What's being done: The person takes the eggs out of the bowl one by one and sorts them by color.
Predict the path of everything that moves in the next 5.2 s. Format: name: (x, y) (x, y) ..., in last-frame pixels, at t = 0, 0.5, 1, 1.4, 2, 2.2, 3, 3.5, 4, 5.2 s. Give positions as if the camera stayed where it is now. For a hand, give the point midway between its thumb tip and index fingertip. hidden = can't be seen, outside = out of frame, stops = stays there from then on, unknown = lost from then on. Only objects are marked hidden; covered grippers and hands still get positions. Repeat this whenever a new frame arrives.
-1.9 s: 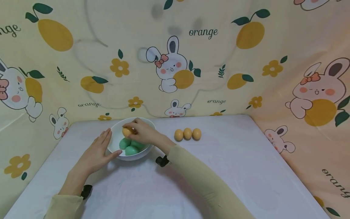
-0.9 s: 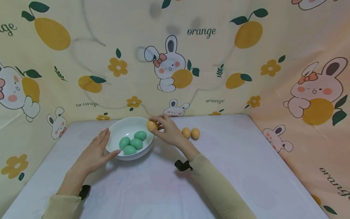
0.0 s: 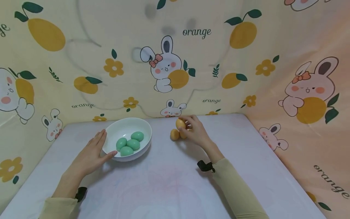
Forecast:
orange egg: (180, 124) (193, 123) (202, 126) (203, 131) (201, 133) stops
right hand: (182, 123) (195, 121) (204, 124) (205, 129) (203, 130) (203, 130) (203, 130) (203, 127) (199, 123) (164, 123)

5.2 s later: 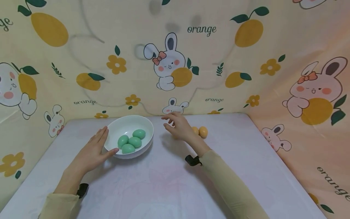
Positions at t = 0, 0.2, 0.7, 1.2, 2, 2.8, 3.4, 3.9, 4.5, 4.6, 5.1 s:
green egg: (139, 134) (139, 134) (139, 134) (138, 135) (135, 137) (134, 135) (132, 133) (137, 126) (154, 126) (158, 126) (171, 133)
right hand: (166, 121) (158, 123) (140, 130) (134, 137) (135, 140) (133, 138) (134, 134) (139, 128) (156, 126) (160, 127) (174, 133)

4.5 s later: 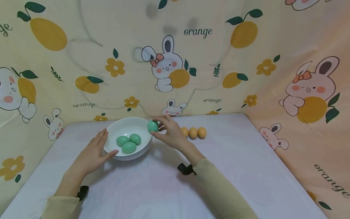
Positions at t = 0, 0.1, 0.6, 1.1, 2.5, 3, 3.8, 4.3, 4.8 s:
green egg: (153, 127) (157, 127) (170, 134) (177, 141) (176, 153) (177, 153) (177, 153) (177, 153) hidden
right hand: (155, 127) (159, 128) (172, 134) (178, 141) (178, 152) (177, 146) (155, 133) (141, 136) (136, 136)

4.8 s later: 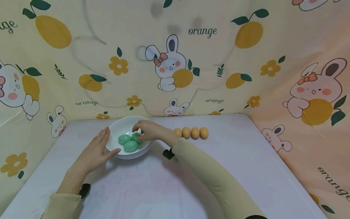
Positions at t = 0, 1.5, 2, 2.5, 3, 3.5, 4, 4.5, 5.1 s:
green egg: (137, 137) (137, 138) (136, 138) (136, 136) (135, 134) (136, 133) (144, 134) (160, 135) (179, 137)
right hand: (139, 136) (139, 139) (138, 138) (138, 137) (137, 135) (139, 135) (148, 135) (163, 136) (182, 138)

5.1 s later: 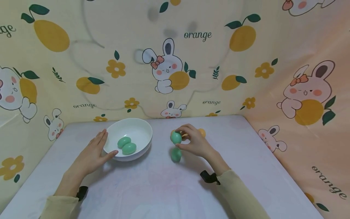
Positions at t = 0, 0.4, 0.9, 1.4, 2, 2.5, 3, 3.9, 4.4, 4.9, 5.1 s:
green egg: (176, 138) (185, 143) (186, 151) stops
right hand: (179, 139) (187, 144) (188, 151) (189, 155) (188, 154) (186, 149) (179, 135) (142, 135) (131, 136) (124, 139) (125, 141)

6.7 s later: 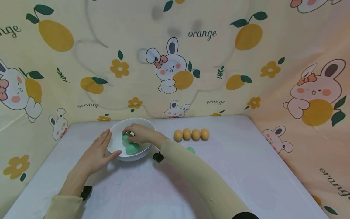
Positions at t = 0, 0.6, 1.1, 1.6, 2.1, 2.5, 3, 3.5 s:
green egg: (127, 138) (128, 135) (130, 133) (137, 132) (151, 131) (165, 131) (183, 131) (198, 137)
right hand: (128, 138) (128, 135) (130, 133) (138, 131) (153, 129) (167, 128) (185, 129) (200, 135)

